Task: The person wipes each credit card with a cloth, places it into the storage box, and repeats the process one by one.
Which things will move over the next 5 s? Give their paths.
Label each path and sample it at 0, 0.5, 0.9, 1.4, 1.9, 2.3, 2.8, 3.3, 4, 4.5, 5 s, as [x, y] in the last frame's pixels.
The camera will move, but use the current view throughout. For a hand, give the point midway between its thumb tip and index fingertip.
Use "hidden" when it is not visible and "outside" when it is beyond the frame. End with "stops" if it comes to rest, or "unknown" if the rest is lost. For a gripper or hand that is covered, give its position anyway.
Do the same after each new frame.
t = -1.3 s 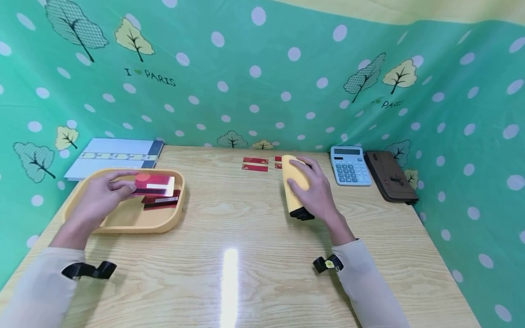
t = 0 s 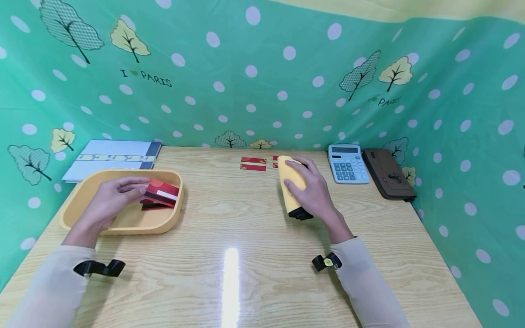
yellow cloth with black underside: [292, 188] [292, 188] [299, 184] [302, 183] [305, 182] [305, 181] [303, 183] [301, 185] [295, 186] [288, 188] [286, 188]
red credit card: [162, 192] [161, 194] [153, 200] stops
left hand: [142, 184] [141, 187] [168, 176] [225, 165] [239, 161] [241, 161] [241, 165] [240, 163] [242, 163] [242, 167] [246, 168]

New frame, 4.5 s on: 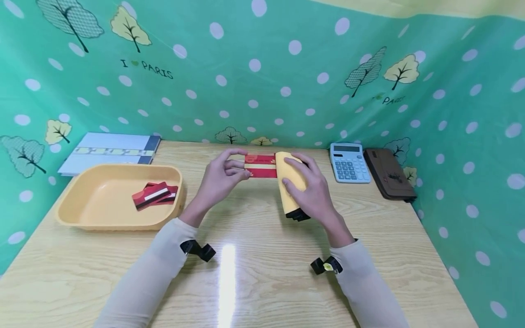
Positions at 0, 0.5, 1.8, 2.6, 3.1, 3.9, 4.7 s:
yellow cloth with black underside: [290, 186] [289, 186] [276, 195] [294, 185] [298, 182] [296, 180] [292, 181]
left hand: [244, 163] [248, 164] [257, 171] [247, 164] [244, 164] [242, 157] [238, 157]
right hand: [281, 170] [280, 171] [265, 180] [285, 167] [290, 165] [288, 163] [284, 165]

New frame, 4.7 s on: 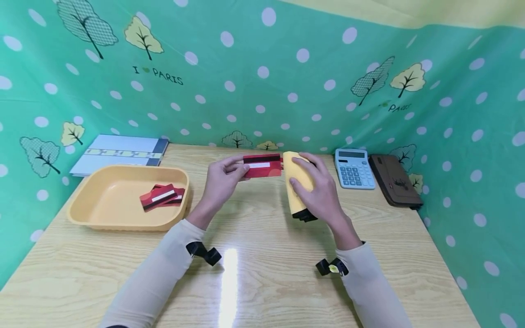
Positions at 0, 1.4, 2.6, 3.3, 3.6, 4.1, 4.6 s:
yellow cloth with black underside: [297, 186] [295, 188] [278, 198] [286, 193] [292, 190] [300, 187] [300, 186]
red credit card: [262, 166] [267, 169] [263, 176] [266, 174] [268, 174] [260, 164] [212, 158]
left hand: [244, 161] [251, 165] [260, 172] [255, 171] [253, 170] [239, 158] [189, 151]
right hand: [290, 170] [286, 172] [267, 184] [276, 177] [283, 174] [293, 169] [293, 169]

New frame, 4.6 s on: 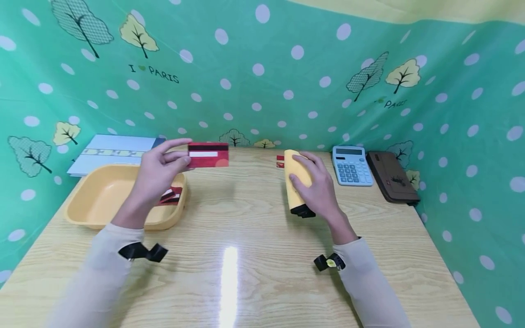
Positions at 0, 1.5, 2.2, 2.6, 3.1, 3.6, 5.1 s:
yellow cloth with black underside: [297, 183] [295, 185] [296, 185] [299, 182] [310, 177] [323, 172] [327, 172]
red credit card: [208, 155] [159, 189] [164, 186] [163, 185] [167, 191] stops
left hand: [186, 148] [136, 182] [143, 178] [141, 178] [151, 172] [205, 155] [278, 158]
right hand: [290, 166] [287, 168] [287, 168] [291, 166] [304, 159] [318, 154] [322, 154]

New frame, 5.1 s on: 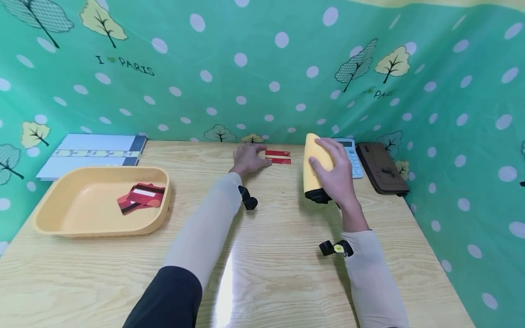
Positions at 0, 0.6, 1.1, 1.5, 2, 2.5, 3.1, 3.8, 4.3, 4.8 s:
yellow cloth with black underside: [317, 168] [318, 168] [312, 171] [305, 172] [287, 180] [284, 182] [282, 183] [269, 191] [268, 192] [282, 184]
red credit card: [278, 157] [277, 157] [275, 162] [266, 160] [249, 163] [247, 162] [248, 162] [246, 171] [244, 170] [248, 166]
left hand: [266, 153] [265, 156] [263, 158] [253, 159] [235, 162] [234, 160] [236, 159] [248, 169] [245, 167] [238, 163]
right hand: [311, 149] [311, 149] [306, 151] [299, 154] [280, 163] [275, 165] [273, 165] [257, 176] [256, 176] [273, 166]

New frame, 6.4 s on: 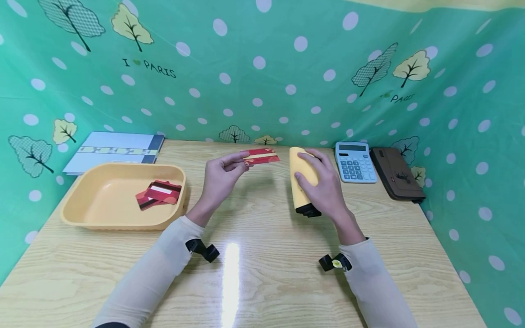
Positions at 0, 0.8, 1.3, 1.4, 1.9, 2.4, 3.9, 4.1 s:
yellow cloth with black underside: [303, 181] [301, 184] [297, 185] [296, 186] [295, 185] [292, 187] [288, 190] [292, 187]
red credit card: [262, 157] [260, 163] [259, 163] [261, 163] [264, 163] stops
left hand: [243, 158] [241, 158] [242, 157] [242, 158] [246, 160] [253, 165] stops
right hand: [295, 164] [293, 166] [288, 168] [287, 168] [285, 169] [282, 171] [278, 173] [283, 170]

